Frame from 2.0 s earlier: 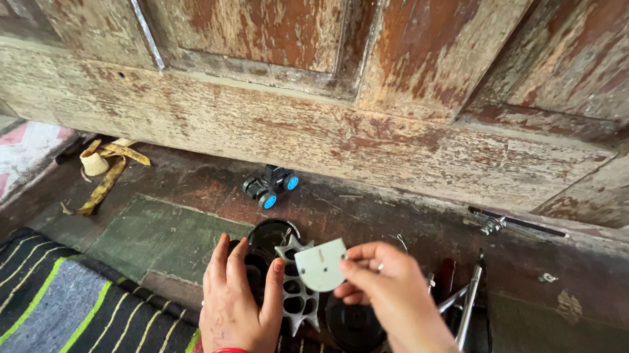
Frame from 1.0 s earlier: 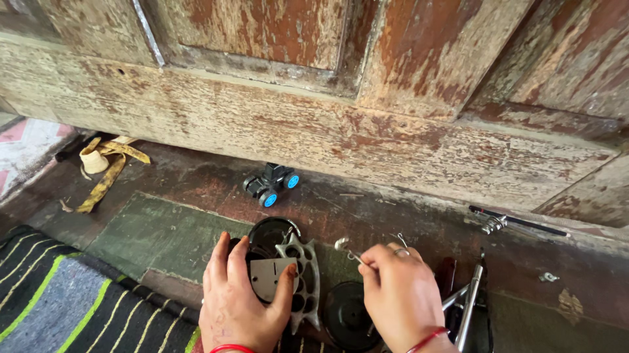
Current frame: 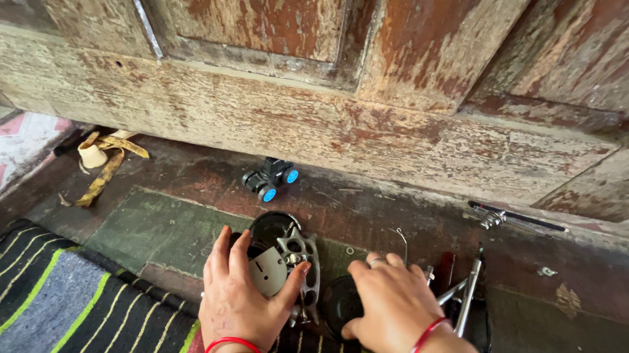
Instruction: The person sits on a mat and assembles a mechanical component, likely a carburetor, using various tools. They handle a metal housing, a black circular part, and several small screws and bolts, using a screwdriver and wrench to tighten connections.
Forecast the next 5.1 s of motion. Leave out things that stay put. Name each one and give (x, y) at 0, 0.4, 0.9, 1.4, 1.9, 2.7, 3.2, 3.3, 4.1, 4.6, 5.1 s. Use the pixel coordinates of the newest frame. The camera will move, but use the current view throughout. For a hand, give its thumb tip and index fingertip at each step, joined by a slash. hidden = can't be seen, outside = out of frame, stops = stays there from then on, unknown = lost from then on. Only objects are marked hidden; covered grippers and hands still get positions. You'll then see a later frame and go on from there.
black round disc cover: (346, 306) (352, 280) (283, 272) (286, 275) (290, 276) (286, 274) stops
small shiny presser foot: hidden hidden hidden hidden hidden (312, 272) (333, 283) stops
left hand: (302, 267)/(242, 227) (302, 267)/(242, 230) (297, 263)/(243, 231) (300, 264)/(251, 236) (301, 263)/(252, 236) (298, 262)/(252, 234) (298, 260)/(250, 234) stops
right hand: (347, 329)/(359, 270) (369, 265)/(368, 256) (321, 285)/(312, 257) (382, 276)/(388, 238) (380, 300)/(373, 288) (324, 273)/(324, 263) (364, 296)/(360, 283) (352, 301)/(353, 264) (374, 326)/(373, 287) (346, 286)/(347, 279) (418, 255)/(427, 257)

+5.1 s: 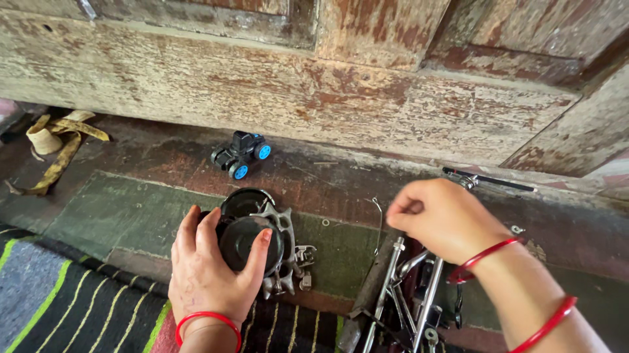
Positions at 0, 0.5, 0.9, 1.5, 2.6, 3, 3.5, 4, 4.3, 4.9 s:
steel rod with knobbed tip: (383, 296) (384, 300) (371, 268) (299, 275) (316, 286) stops
black angled bracket: hidden hidden hidden hidden hidden (359, 270) (304, 259) stops
flat grey metal file: (370, 292) (370, 292) (370, 292) (370, 292) (370, 292) (370, 292) (357, 305) (368, 284) (328, 264) (315, 265)
right hand: (385, 221)/(395, 223) (390, 241)/(408, 254) (392, 190)/(399, 201) (334, 219)/(332, 217) (389, 337)/(410, 328) (360, 258)/(379, 267) (352, 249)/(369, 265) (358, 258)/(376, 249) (319, 243)/(338, 238) (308, 272)/(319, 257)

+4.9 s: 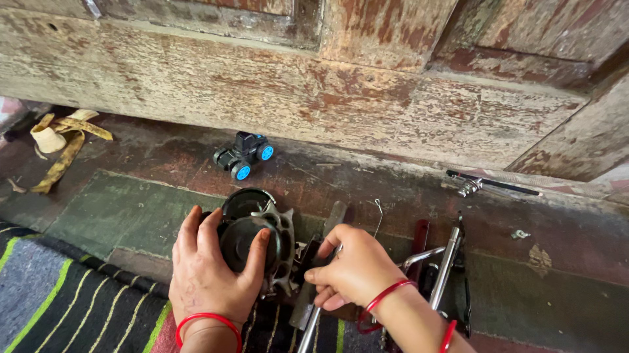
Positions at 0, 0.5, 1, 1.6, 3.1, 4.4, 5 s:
long thick chrome rod: (441, 275) (429, 308) (439, 326) (314, 310) (312, 266) stops
dark red bar: (416, 253) (416, 253) (416, 253) (416, 253) (405, 289) (361, 263) (361, 263)
chrome rod with bent end: (423, 256) (423, 256) (423, 256) (423, 256) (423, 256) (363, 213) (372, 220)
right hand: (310, 273)/(322, 258) (417, 247)/(435, 258) (449, 254)/(451, 260) (349, 229)/(340, 219) (391, 287)/(415, 297) (374, 229)/(369, 218) (381, 245)/(369, 232)

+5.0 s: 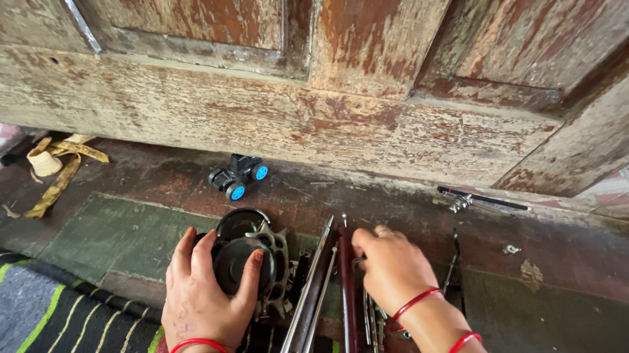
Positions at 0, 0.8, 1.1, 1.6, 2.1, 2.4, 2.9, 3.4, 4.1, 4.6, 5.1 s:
chrome rod with bent end: (362, 245) (374, 257) (352, 295) (342, 324) stops
small black metal fitting: hidden hidden hidden (408, 304) (361, 294) (331, 288) (336, 296) stops
L-shaped steel key: (367, 314) (367, 314) (367, 314) (367, 314) (367, 314) (368, 309) (370, 303) (327, 283) (326, 293) stops
right hand: (375, 265)/(362, 252) (397, 254)/(396, 243) (354, 266)/(358, 266) (394, 293)/(412, 281) (366, 283)/(368, 274) (341, 277)/(339, 272) (395, 285)/(395, 277) (354, 256)/(358, 256) (370, 279)/(387, 290) (378, 285)/(396, 298) (379, 298)/(396, 303)

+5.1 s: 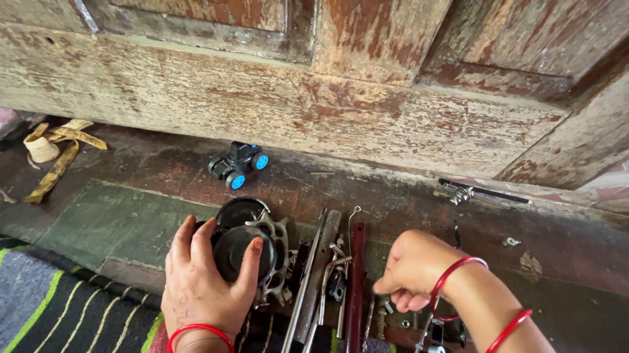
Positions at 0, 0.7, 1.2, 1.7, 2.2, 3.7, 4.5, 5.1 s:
short slim metal shaft: (371, 316) (371, 321) (374, 330) (398, 296) (330, 281) (334, 291) stops
small dark forked metal piece: hidden hidden hidden hidden hidden hidden (383, 279) (368, 257)
right hand: (378, 287)/(396, 293) (348, 261)/(359, 270) (379, 301)/(397, 313) (386, 273)/(401, 289) (325, 255)/(329, 261) (383, 316)/(397, 293) (396, 291)/(386, 277) (367, 276)/(365, 260)

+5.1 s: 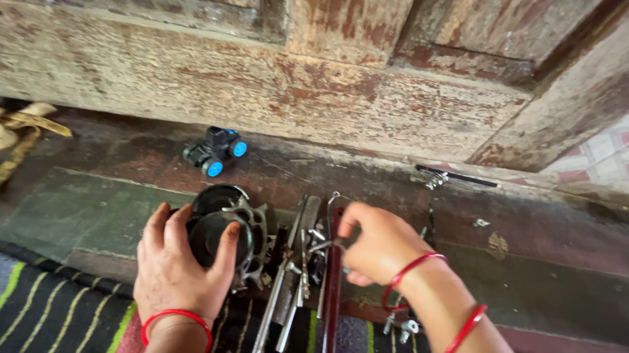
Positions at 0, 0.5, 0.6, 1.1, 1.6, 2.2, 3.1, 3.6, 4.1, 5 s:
small dark forked metal piece: (346, 238) (306, 249) hidden hidden hidden hidden hidden hidden hidden hidden
black flat lever arm: (431, 227) (431, 227) (431, 227) (434, 214) (420, 279) (310, 257) (304, 244) stops
thin steel needle bar: (423, 249) (423, 249) (423, 249) (423, 249) (423, 249) (423, 249) (398, 293) (357, 251) (286, 249) (284, 231)
right hand: (345, 257)/(343, 241) (311, 255)/(308, 239) (329, 248)/(328, 237) (424, 253)/(426, 251) (423, 227)/(424, 224) (310, 232)/(301, 233) (408, 259)/(407, 268) (363, 224)/(359, 223) (307, 224)/(307, 220) (375, 290)/(395, 279)

